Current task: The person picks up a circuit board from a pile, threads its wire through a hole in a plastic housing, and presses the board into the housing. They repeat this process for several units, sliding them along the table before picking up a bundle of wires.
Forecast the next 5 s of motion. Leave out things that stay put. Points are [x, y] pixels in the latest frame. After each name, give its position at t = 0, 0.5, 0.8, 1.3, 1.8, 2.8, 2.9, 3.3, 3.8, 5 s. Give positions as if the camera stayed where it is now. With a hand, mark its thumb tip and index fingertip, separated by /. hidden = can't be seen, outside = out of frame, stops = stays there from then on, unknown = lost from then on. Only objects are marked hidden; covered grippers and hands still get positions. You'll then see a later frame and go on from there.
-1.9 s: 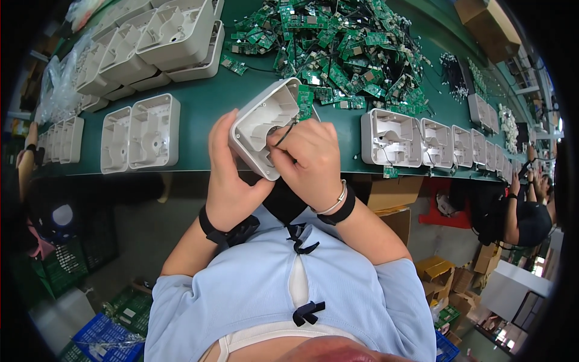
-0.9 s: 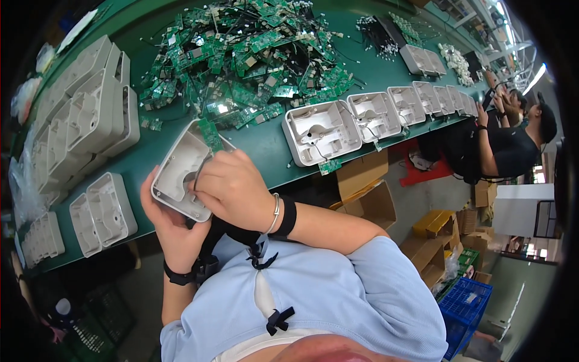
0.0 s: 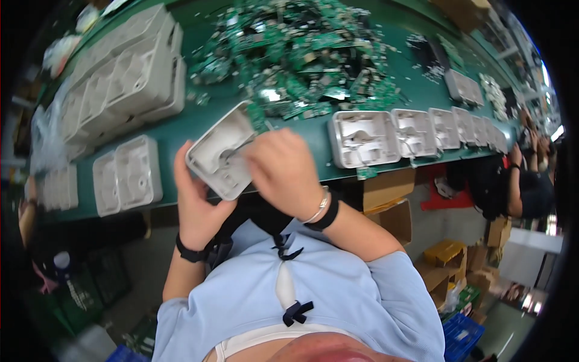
white plastic housing: [224, 152] [226, 155] [226, 152] [227, 151] [224, 150] [239, 148] [247, 149] [305, 155] [309, 148] [429, 139]
green circuit board with wire: [257, 117] [262, 122] [268, 128] [242, 192] [241, 194] hidden hidden hidden [293, 179] [429, 164]
white plastic housing: [365, 138] [365, 138] [365, 138] [365, 138] [365, 138] [365, 138] [365, 138] [365, 138] [365, 138] [452, 131]
white plastic housing: [413, 133] [413, 133] [413, 133] [413, 133] [413, 133] [413, 133] [413, 133] [413, 133] [413, 133] [474, 126]
white plastic housing: [443, 129] [443, 129] [443, 129] [443, 129] [443, 129] [443, 129] [443, 129] [443, 129] [443, 129] [487, 128]
white plastic housing: [463, 126] [463, 126] [463, 126] [463, 126] [463, 126] [463, 126] [463, 126] [463, 126] [463, 126] [496, 126]
left hand: [237, 189]/[189, 140] [238, 195]/[191, 139] [239, 191]/[193, 137] [237, 189]/[194, 138] [238, 185]/[195, 135] [232, 193]/[197, 132] [234, 192]/[199, 131] [261, 191]/[247, 122] [261, 183]/[254, 119] [402, 183]/[403, 156]
right hand: [251, 164]/[248, 152] [269, 138]/[270, 115] [272, 137]/[272, 122] [255, 193]/[255, 187] [250, 203]/[247, 194] [248, 183]/[248, 173] [251, 187]/[251, 179] [285, 189]/[288, 183] [394, 146]/[425, 128] [454, 137]/[463, 130]

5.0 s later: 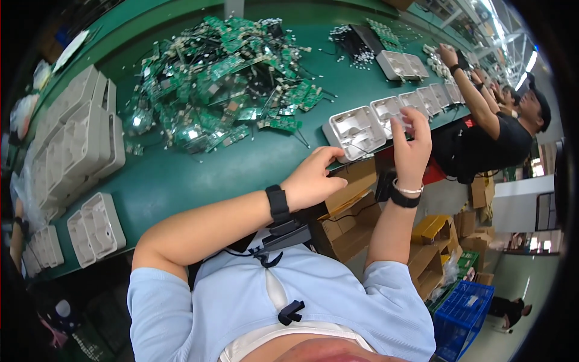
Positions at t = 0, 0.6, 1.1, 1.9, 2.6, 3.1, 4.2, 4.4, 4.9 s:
white plastic housing: [102, 224] [102, 224] [102, 221] [159, 199] [160, 188] [165, 195] stops
green circuit board with wire: hidden hidden hidden [235, 111] [204, 153] [197, 168] [180, 175] [176, 175] [184, 228]
left hand: [343, 182]/[341, 155] [135, 225]/[116, 215] [128, 233]/[120, 240] [175, 228]/[150, 216] [162, 223]/[116, 185] [177, 231]/[128, 193] stops
right hand: [392, 121]/[401, 111] [303, 117]/[307, 105] [328, 59]/[324, 57] [235, 131]/[235, 122] [195, 188]/[193, 179] [187, 201]/[183, 195] [194, 193]/[190, 180] [193, 182]/[182, 167] [203, 224]/[189, 222]

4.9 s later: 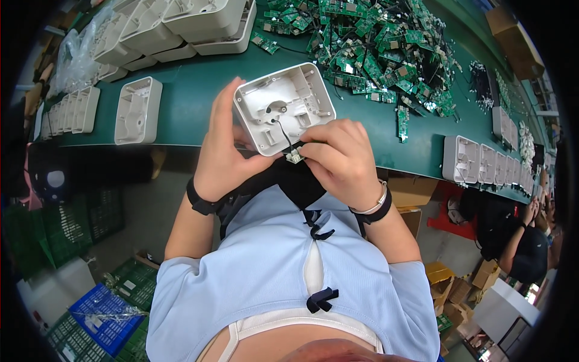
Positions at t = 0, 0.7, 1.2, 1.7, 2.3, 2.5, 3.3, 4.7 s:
white plastic housing: [284, 108] [276, 107] [283, 116] [415, 168] [423, 150] [431, 145] [431, 138] [431, 138]
green circuit board with wire: [294, 154] [289, 156] [282, 171] [398, 207] [409, 183] [417, 176] [431, 171] [431, 171]
green circuit board with wire: [402, 123] [402, 123] [402, 123] [402, 123] [377, 98] [329, 110] [265, 182] [380, 99]
left hand: [274, 153]/[236, 80] [271, 150]/[231, 83] [271, 164]/[234, 88] [388, 114]/[396, 105] [362, 85]/[377, 75] [313, 91]/[328, 87] [250, 161]/[261, 161] [160, 134]/[113, 118]
right hand: [310, 159]/[305, 151] [287, 155]/[289, 140] [292, 166]/[288, 157] [399, 206]/[403, 200] [414, 183]/[415, 177] [423, 175]/[423, 168] [320, 145]/[315, 138] [387, 103]/[370, 107]

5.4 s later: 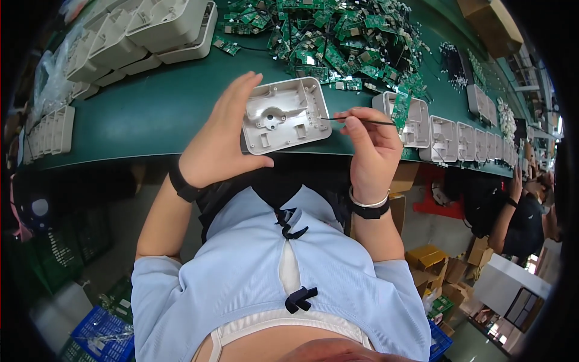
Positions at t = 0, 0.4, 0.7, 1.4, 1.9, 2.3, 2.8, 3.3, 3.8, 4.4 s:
white plastic housing: [285, 115] [287, 119] [287, 121] [288, 122] [289, 122] [287, 121] [289, 122] [290, 123] [282, 121] [337, 116]
green circuit board with wire: [401, 109] [343, 101] [340, 104] [337, 112] [317, 109] [314, 117] [299, 160] [292, 167] [283, 170] [329, 159]
left hand: [265, 156]/[258, 76] [262, 160]/[247, 79] [267, 164]/[257, 88] [272, 164]/[261, 86] [271, 166]/[256, 87] [266, 162]/[253, 85] [264, 169]/[253, 92] [263, 171]/[253, 94] [258, 169]/[245, 96] [298, 156]/[295, 80]
right hand: [350, 122]/[353, 108] [309, 128]/[311, 119] [301, 132]/[302, 126] [296, 133]/[299, 132] [306, 139]/[309, 131] [321, 129]/[327, 112] [308, 166]/[304, 155] [296, 179]/[297, 170] [286, 165]/[285, 155] [329, 155]/[331, 152]

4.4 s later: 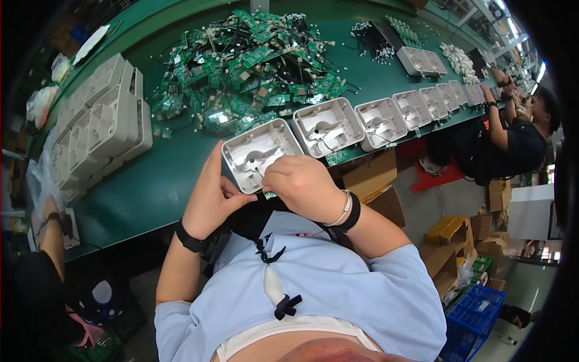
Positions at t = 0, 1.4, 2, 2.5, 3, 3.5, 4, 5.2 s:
white plastic housing: [110, 119] [110, 119] [116, 112] [172, 180] [174, 185] [184, 182] [183, 185] [179, 188]
green circuit board with wire: hidden [328, 14] hidden hidden hidden [199, 153] [201, 161] [187, 165]
left hand: [248, 200]/[221, 139] [168, 182]/[141, 154] [128, 134]/[114, 127] [172, 224]/[166, 218] [183, 223]/[153, 206] [191, 221]/[142, 188] stops
right hand: [270, 190]/[269, 187] [334, 4]/[331, 5] outside [284, 104]/[274, 93] [193, 181]/[187, 173] [190, 192]/[183, 188] [189, 200]/[182, 197] [189, 204]/[181, 197]

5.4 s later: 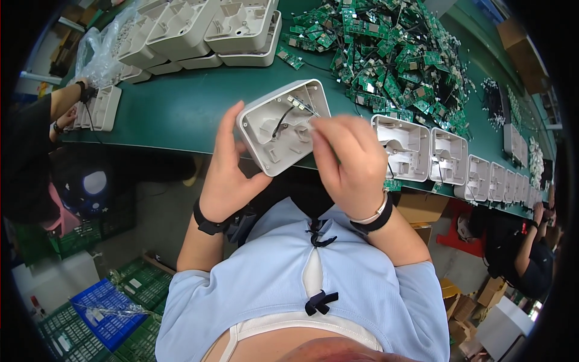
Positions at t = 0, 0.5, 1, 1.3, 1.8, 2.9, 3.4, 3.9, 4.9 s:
white plastic housing: [284, 126] [277, 122] [281, 120] [280, 121] [279, 118] [326, 126] stops
green circuit board with wire: [303, 106] [311, 115] [300, 160] [289, 165] [284, 165] [329, 165] stops
white plastic housing: [241, 25] [241, 25] [241, 25] [241, 25] [241, 25] [241, 25] [241, 25] [247, 15] [255, 26]
green circuit board with wire: hidden hidden hidden hidden hidden hidden [447, 48] [465, 39] hidden
left hand: [275, 169]/[243, 102] [271, 169]/[238, 102] [273, 166]/[241, 96] [272, 163]/[240, 93] [260, 165]/[236, 90] [283, 160]/[286, 108] [240, 57]/[229, 30] [252, 46]/[245, 36] [261, 76]/[256, 64]
right hand: [309, 139]/[311, 122] [314, 129]/[315, 114] [310, 159]/[293, 148] [301, 173]/[293, 167] [287, 156]/[287, 141] [433, 108]/[432, 97] [477, 56]/[465, 49] [499, 27]/[493, 25] [489, 38]/[457, 14]

